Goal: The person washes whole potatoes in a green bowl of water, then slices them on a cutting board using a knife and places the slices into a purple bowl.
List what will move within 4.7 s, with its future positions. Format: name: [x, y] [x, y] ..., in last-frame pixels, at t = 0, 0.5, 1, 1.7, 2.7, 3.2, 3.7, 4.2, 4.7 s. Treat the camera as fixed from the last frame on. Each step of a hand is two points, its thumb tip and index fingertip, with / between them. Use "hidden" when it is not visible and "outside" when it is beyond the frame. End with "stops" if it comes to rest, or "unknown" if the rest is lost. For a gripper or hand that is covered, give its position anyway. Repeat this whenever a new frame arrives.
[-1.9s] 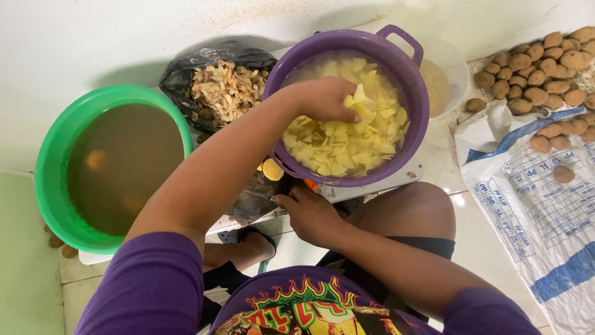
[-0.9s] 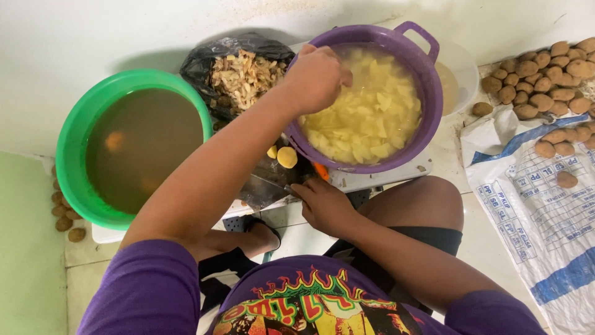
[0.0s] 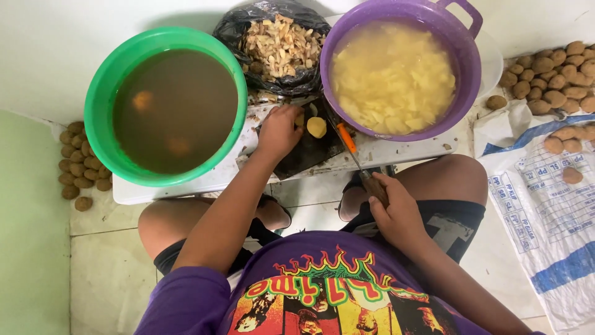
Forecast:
large kitchen knife: [359, 166] [326, 159] [319, 158] [315, 161] [318, 163] stops
peeled potato wedge: [299, 120] [287, 134] [290, 135] [288, 135] [288, 135] hidden hidden hidden hidden
left hand: [300, 128]/[301, 112] [290, 138]/[291, 129] [289, 139]/[289, 136] stops
right hand: [374, 197]/[375, 174] [343, 188]/[340, 165] [329, 181]/[332, 163] [327, 185]/[330, 171] [334, 189]/[335, 174] [332, 193]/[333, 179] stops

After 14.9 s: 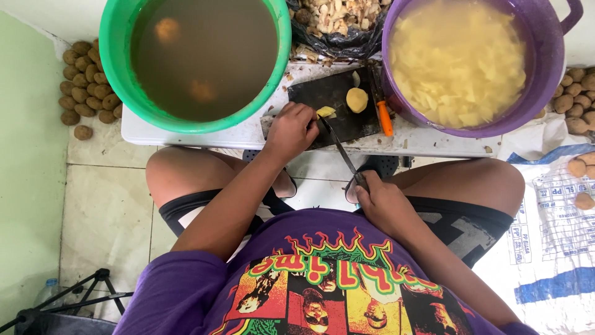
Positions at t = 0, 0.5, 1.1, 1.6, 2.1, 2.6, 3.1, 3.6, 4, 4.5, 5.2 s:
large kitchen knife: [346, 157] [343, 156] [352, 161] [360, 152] [348, 153] [345, 153] [349, 152] [365, 153] [486, 101] [445, 131] [467, 134]
peeled potato wedge: [324, 112] [324, 111] [326, 111] [323, 113] [325, 114] [322, 113] [320, 112] [317, 112] [425, 49] hidden hidden
left hand: [313, 121]/[312, 120] [312, 121]/[313, 120] [313, 118]/[312, 118] [313, 125]/[321, 102] [318, 123]/[329, 103] [319, 121]/[331, 111] [322, 121]/[331, 112] [319, 117]/[327, 109] [399, 66]/[438, 32] [351, 67]/[358, 42] [360, 118]/[365, 76]
right hand: [358, 187]/[362, 180] [355, 184]/[359, 176] [366, 189]/[370, 179] [368, 189]/[379, 172] [362, 178]/[361, 170] [363, 174]/[358, 168] [366, 173]/[359, 167] [385, 178]/[373, 172] [478, 153]/[498, 136] [447, 181]/[461, 160] [458, 181]/[462, 163]

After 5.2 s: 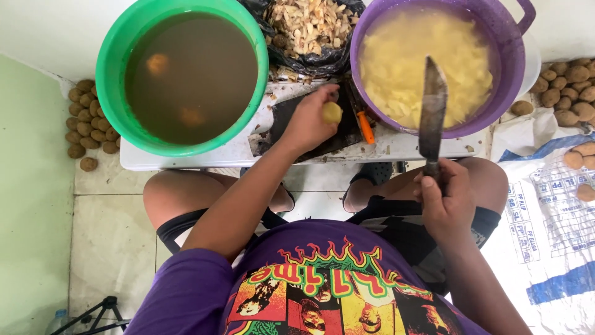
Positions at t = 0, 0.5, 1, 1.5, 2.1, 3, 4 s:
large kitchen knife: [430, 132] [521, 109] [503, 104] [501, 103] [501, 105] [542, 79] [379, 135]
peeled potato half: [331, 114] [396, 64] [399, 61] [400, 56] [403, 70] [304, 107] [305, 131]
left hand: [336, 126]/[336, 87] [382, 69]/[406, 56] [429, 32]/[421, 62] [389, 62]/[409, 45] [392, 73]/[416, 66] [313, 121]/[308, 91] [310, 148]/[302, 117]
right hand: [428, 177]/[431, 160] [483, 153]/[494, 138] [476, 149]/[484, 135] [475, 150]/[482, 135] [475, 150]/[482, 136] [478, 124]/[519, 114] [369, 175]/[391, 151]

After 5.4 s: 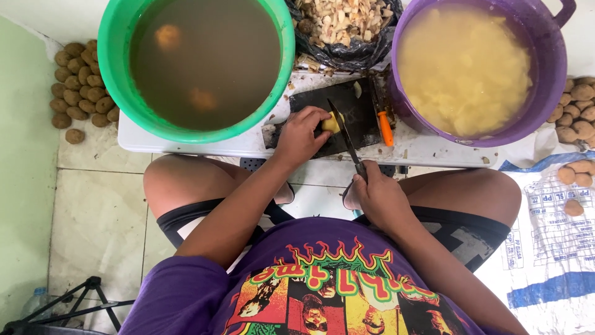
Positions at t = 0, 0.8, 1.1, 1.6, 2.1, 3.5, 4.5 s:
large kitchen knife: [349, 142] [353, 143] [352, 143] [346, 141] [346, 151] [342, 149] [343, 158]
peeled potato half: [332, 122] [322, 118] [322, 117] [324, 115] [325, 116] [319, 124] [320, 122]
right hand: [358, 176]/[363, 167] [362, 169]/[365, 165] [360, 174]/[364, 165] [356, 174]/[361, 165] [351, 177]/[360, 171] [354, 177]/[357, 170] [354, 186]/[357, 184]

